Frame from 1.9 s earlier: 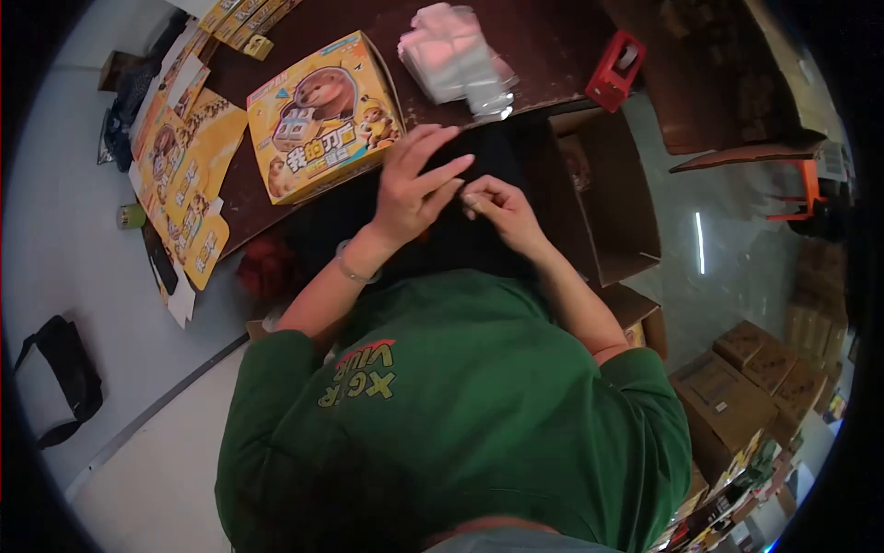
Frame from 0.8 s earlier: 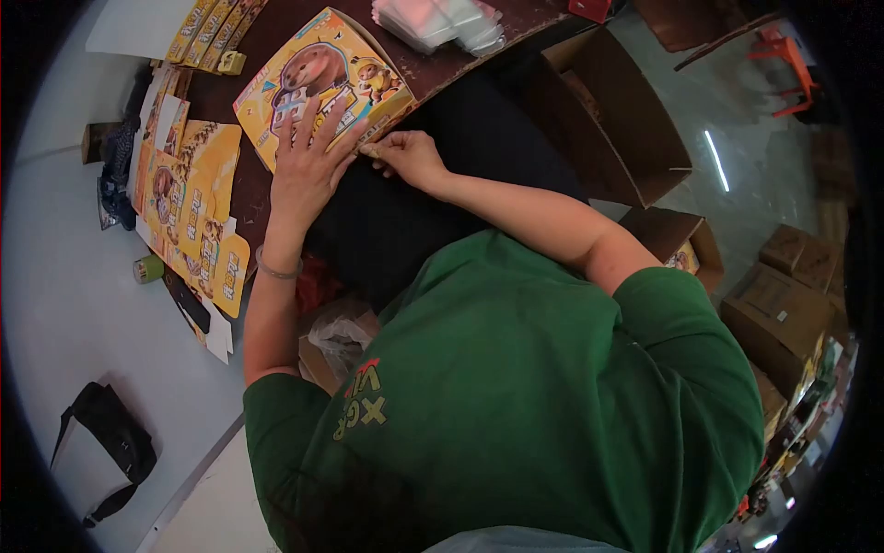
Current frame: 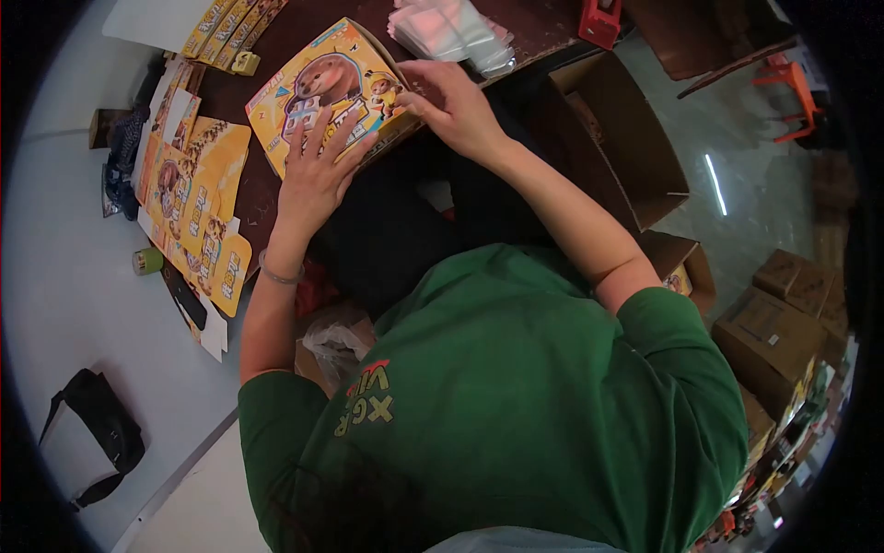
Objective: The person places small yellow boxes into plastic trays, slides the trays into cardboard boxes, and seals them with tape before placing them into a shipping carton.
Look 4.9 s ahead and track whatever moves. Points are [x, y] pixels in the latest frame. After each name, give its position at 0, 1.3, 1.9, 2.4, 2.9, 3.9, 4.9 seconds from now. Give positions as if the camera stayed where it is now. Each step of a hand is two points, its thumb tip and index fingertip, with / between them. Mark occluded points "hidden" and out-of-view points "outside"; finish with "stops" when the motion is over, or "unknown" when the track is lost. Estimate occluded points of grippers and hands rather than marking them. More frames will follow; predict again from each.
closed yellow cartoon display box: [331, 100] [329, 143] [359, 161] [431, 164] [651, 197] [619, 174] [606, 173]
left hand: [352, 168]/[378, 134] [305, 208]/[314, 188] [347, 227]/[356, 202] [316, 227]/[325, 179] [597, 137]/[612, 116] [574, 178]/[595, 163] [550, 178]/[560, 144]
right hand: [397, 107]/[401, 69] [382, 185]/[359, 108] [422, 165]/[403, 169] [618, 164]/[580, 126] [687, 205]/[668, 203] [630, 165]/[657, 184] [569, 177]/[566, 176]

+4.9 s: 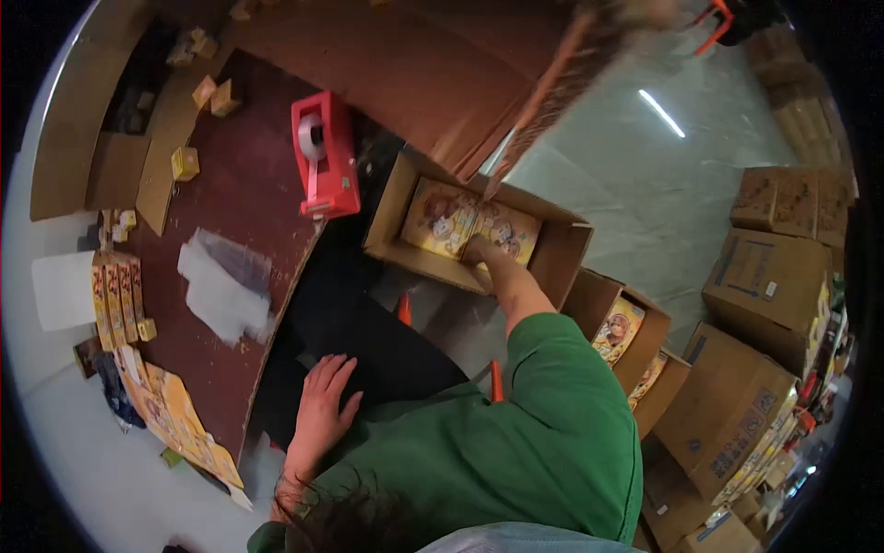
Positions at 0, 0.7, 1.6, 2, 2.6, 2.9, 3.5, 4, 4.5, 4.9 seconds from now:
open display box with white interior: [94, 297] [94, 297] [89, 292] [105, 366] [231, 367] [230, 352] [188, 326] [168, 324] [180, 346] [180, 346]
small yellow box: [146, 329] [146, 329] [146, 329] [146, 329] [146, 329] [149, 334] [156, 346] [163, 357] [206, 223] [186, 103]
left hand: [357, 398]/[353, 363] [329, 394]/[324, 362] [94, 314]/[94, 315] [141, 435]/[137, 442] [173, 389]/[172, 376] [165, 379]/[179, 380] [152, 326]/[154, 321] [161, 377]/[138, 372] [184, 354]/[176, 332] [246, 371]/[234, 350]
right hand: [461, 264]/[461, 260] [473, 325]/[473, 292] [287, 423]/[266, 401] [218, 366]/[207, 335] [164, 349]/[171, 343] [160, 312]/[182, 325] [127, 298]/[133, 283] [122, 331]/[116, 292] [171, 238]/[181, 223] [167, 106]/[186, 85]

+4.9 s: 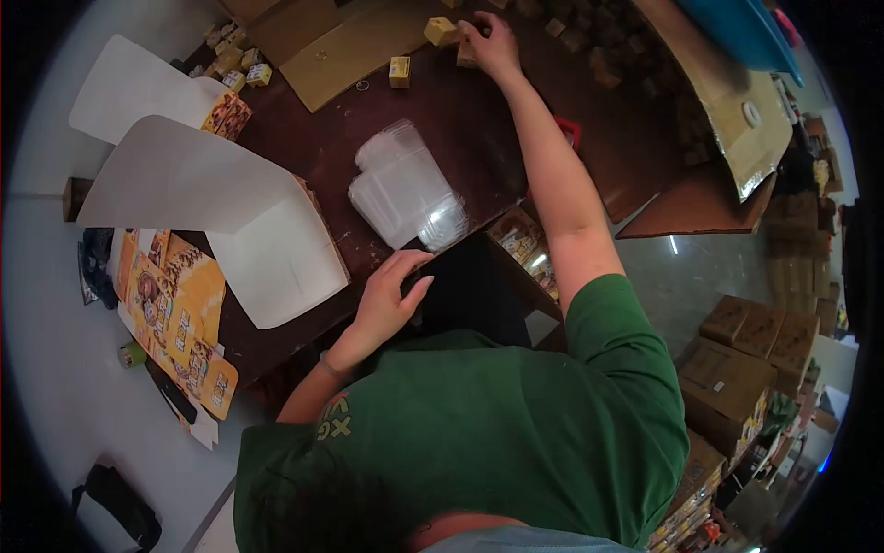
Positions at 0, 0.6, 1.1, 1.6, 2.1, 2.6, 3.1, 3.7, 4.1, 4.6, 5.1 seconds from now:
small yellow box: [441, 30] [388, 9] stops
clear plastic folding tray: hidden [404, 187] [379, 212] [417, 285] [429, 316] [419, 338] [424, 329] [431, 274] [452, 260] [423, 253] [446, 269]
red tape dispenser: [566, 134] [566, 134] [566, 134] [566, 134] [566, 134] [566, 134] [566, 134] [566, 134] [552, 153] [502, 123] [502, 123]
small yellow box: hidden hidden hidden hidden hidden hidden hidden hidden hidden [599, 57] [475, 204]
left hand: [431, 280]/[429, 257] [425, 241]/[407, 203] [392, 227]/[398, 177] [418, 300]/[434, 265] [415, 284]/[446, 272] [411, 306]/[433, 298] [428, 339]/[427, 289] [431, 253]/[429, 224] [415, 233]/[433, 239] [396, 213]/[416, 217] [428, 191]/[473, 216]
right hand: [455, 25]/[467, 23] [411, 167]/[427, 154] [404, 201]/[413, 196] [440, 254]/[437, 242] [436, 303]/[432, 297] [421, 319]/[411, 308] [434, 333]/[418, 318] [436, 292]/[430, 249] [534, 167]/[590, 134] [582, 53]/[613, 43] [493, 214]/[465, 187]

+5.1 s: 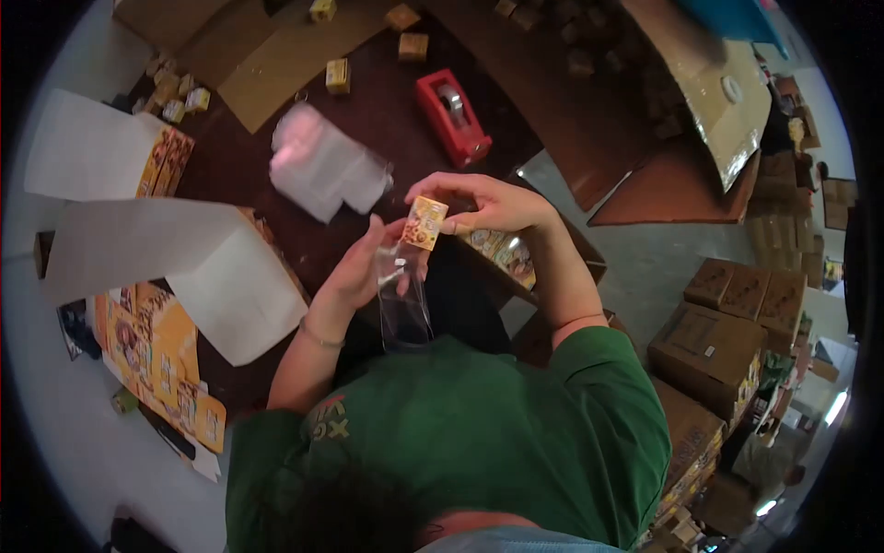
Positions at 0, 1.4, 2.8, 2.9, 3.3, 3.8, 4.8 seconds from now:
clear plastic folding tray: [403, 293] [358, 288] [357, 266] [357, 266] [359, 266] [361, 267] [356, 251]
small yellow box: [424, 223] [371, 285] [352, 262] [353, 261] [354, 260] [355, 259] [354, 250]
left hand: [372, 213]/[426, 231] [305, 289]/[307, 261] [372, 269]/[338, 248] [373, 270]/[339, 249] unknown
right hand: [444, 233]/[411, 204] [387, 314]/[383, 276] [353, 25]/[348, 5] outside [327, 5]/outside [456, 1]/outside [368, 84]/[350, 66]

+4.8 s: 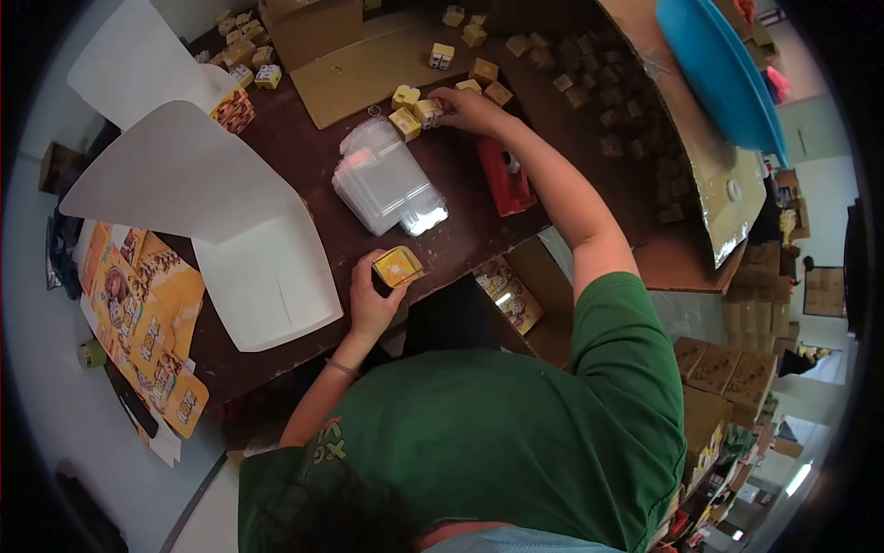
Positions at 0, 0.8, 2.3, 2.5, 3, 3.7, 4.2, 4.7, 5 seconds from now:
clear plastic folding tray: [398, 268] [399, 268] [404, 279] [402, 289] [408, 287] [457, 265] [485, 235] [502, 218] [495, 222]
small yellow box: [428, 111] [439, 115] [406, 277] [400, 285] [405, 287] [453, 263] [480, 233] [496, 217] [489, 220]
left hand: [406, 282]/[382, 254] [404, 279]/[381, 253] [393, 268]/[397, 249] [419, 306]/[397, 258] [424, 293]/[403, 261] [445, 255]/[435, 219] [492, 244]/[486, 220] [511, 229]/[510, 195] [506, 224]/[506, 195]
right hand: [442, 121]/[430, 99] [444, 129]/[436, 99] [406, 279]/[396, 263] [405, 283]/[398, 270] [401, 281]/[417, 256] [451, 281]/[464, 229] [528, 208]/[534, 191] [533, 199]/[533, 198] [522, 215]/[516, 218]

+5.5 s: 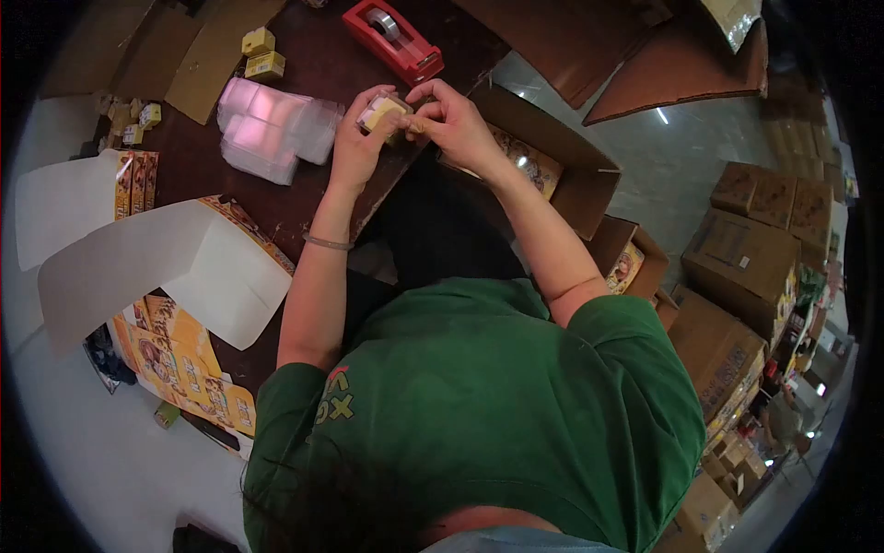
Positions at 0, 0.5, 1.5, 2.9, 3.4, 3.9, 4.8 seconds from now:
clear plastic folding tray: [384, 116] [386, 119] [392, 102] [186, 293] stops
small yellow box: [383, 116] [385, 118] [392, 100] [186, 290] stops
clear plastic folding tray: hidden hidden hidden hidden [278, 227] [341, 266] [377, 293]
left hand: [383, 105]/[390, 92] [399, 114]/[382, 72] [399, 94]/[395, 74] [279, 312]/[265, 305] [268, 228]/[275, 176] [342, 278]/[364, 237] [332, 281]/[405, 268]
right hand: [404, 118]/[409, 105] [393, 147]/[379, 92] [418, 115]/[411, 97] [200, 200]/[193, 185] [292, 197]/[304, 198] [350, 226]/[337, 210] [362, 256]/[350, 259]

